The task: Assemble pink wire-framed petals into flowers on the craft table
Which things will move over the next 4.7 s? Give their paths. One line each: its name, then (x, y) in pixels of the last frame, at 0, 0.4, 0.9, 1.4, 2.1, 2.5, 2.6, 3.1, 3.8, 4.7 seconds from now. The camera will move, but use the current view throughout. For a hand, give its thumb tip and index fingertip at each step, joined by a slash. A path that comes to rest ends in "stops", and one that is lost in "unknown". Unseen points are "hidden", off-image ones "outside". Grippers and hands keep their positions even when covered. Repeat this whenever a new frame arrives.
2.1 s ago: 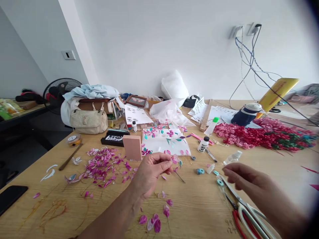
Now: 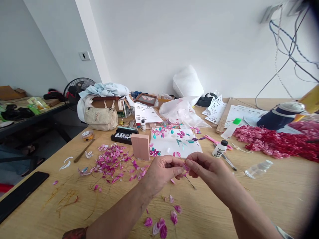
pink wire-framed petal: (186, 167) (186, 167) (187, 165) (186, 163) (183, 161) (183, 160) (183, 160) (184, 163) (187, 169) (182, 160)
left hand: (186, 168)/(189, 167) (187, 169)/(188, 168) (185, 168)/(186, 169) (184, 167)/(185, 166) (183, 164)/(182, 163) (182, 163)/(181, 162) (182, 162)/(181, 161) (185, 164)/(183, 164) (188, 170)/(189, 171) (183, 164)/(181, 164)
right hand: (185, 160)/(186, 168) (185, 161)/(189, 168) (187, 159)/(188, 169) (185, 162)/(190, 172) (184, 163)/(187, 170) (184, 163)/(184, 167) (183, 164)/(184, 168) (184, 166)/(184, 168) (185, 163)/(193, 173) (183, 165)/(187, 170)

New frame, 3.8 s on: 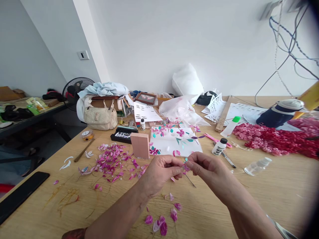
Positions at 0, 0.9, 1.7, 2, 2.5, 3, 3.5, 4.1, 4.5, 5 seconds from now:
pink wire-framed petal: (186, 167) (181, 158) (185, 165) (185, 166) (184, 166) (183, 166) (182, 163) (183, 163) (180, 161) (183, 168)
left hand: (187, 168)/(188, 169) (182, 162)/(180, 162) (185, 167)/(186, 169) (186, 167)/(187, 168) (183, 167)/(187, 167) (184, 168)/(186, 169) (181, 167)/(184, 168) (181, 166)/(183, 167) (178, 165)/(180, 164) (183, 171)/(185, 170)
right hand: (184, 161)/(192, 170) (182, 163)/(187, 168) (186, 161)/(190, 171) (185, 161)/(192, 171) (184, 161)/(192, 170) (182, 162)/(190, 170) (184, 160)/(184, 166) (184, 162)/(190, 172) (184, 160)/(191, 170) (182, 163)/(188, 172)

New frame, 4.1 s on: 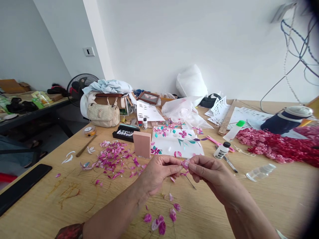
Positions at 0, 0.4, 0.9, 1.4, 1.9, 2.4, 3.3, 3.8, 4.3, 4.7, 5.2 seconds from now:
pink wire-framed petal: (186, 164) (183, 162) (186, 169) (185, 170) (186, 173) (185, 170) (186, 172) (185, 168) (184, 166) (182, 161) (182, 162)
left hand: (184, 167)/(186, 168) (181, 166)/(182, 165) (186, 172)/(187, 171) (186, 172)/(188, 171) (187, 175)/(188, 173) (185, 173)/(187, 172) (186, 174)/(188, 174) (185, 171)/(185, 170) (184, 171)/(186, 169) (181, 165)/(182, 163) (181, 165)/(182, 164)
right hand: (187, 163)/(193, 174) (188, 161)/(194, 172) (184, 164)/(190, 173) (185, 166)/(186, 167) (187, 167)/(188, 175) (185, 166)/(190, 175) (186, 166)/(191, 174) (189, 161)/(186, 171) (185, 165)/(192, 175) (185, 165)/(184, 166) (184, 161)/(186, 172)

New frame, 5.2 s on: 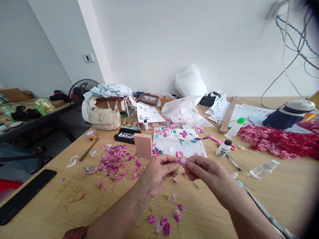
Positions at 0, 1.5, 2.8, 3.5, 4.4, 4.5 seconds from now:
pink wire-framed petal: (183, 162) (189, 160) (184, 192) (181, 196) (182, 196) (185, 193)
left hand: (181, 165)/(182, 163) (190, 163)/(187, 161) (183, 195)/(183, 194) (181, 203)/(181, 198) (183, 203)/(183, 198) (185, 200)/(184, 196)
right hand: (184, 161)/(187, 172) (190, 156)/(194, 165) (184, 189)/(186, 196) (182, 195)/(184, 200) (185, 193)/(186, 199) (186, 191)/(189, 197)

